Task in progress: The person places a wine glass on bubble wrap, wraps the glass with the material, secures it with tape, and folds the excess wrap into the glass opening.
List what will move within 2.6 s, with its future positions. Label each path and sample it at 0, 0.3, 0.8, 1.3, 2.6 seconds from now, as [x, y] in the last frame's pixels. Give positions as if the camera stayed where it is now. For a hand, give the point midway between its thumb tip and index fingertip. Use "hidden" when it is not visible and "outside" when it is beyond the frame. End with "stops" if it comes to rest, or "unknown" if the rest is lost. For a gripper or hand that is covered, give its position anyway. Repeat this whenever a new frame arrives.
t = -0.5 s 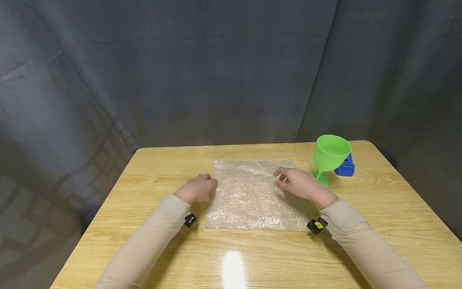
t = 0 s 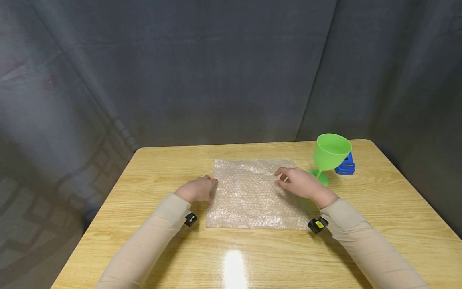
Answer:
right hand: [279, 180] [285, 181] [316, 190] [327, 170] [329, 156]

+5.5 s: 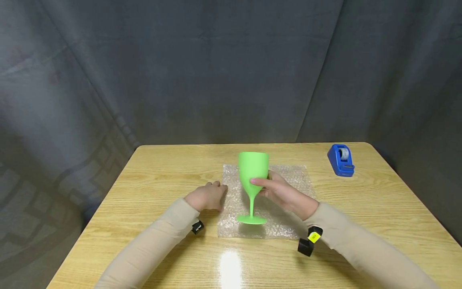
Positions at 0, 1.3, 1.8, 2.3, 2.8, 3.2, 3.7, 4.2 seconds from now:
green plastic wine glass: [252, 181] [237, 194] stops
left hand: [226, 203] [225, 202] [226, 202] [226, 200] [223, 189] [234, 185] stops
right hand: [254, 177] [239, 192] [238, 192] [240, 192] [240, 192] [240, 193] [241, 192] [244, 187]

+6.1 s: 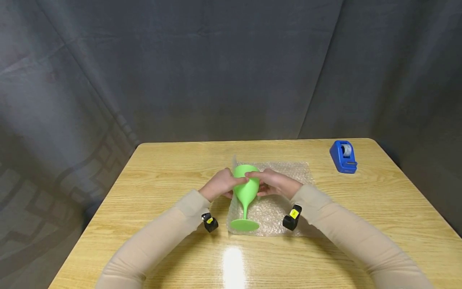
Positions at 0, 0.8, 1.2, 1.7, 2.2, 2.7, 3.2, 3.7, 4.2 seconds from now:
left hand: [246, 183] [238, 184] [239, 184] [235, 184] [239, 183] [241, 184] stops

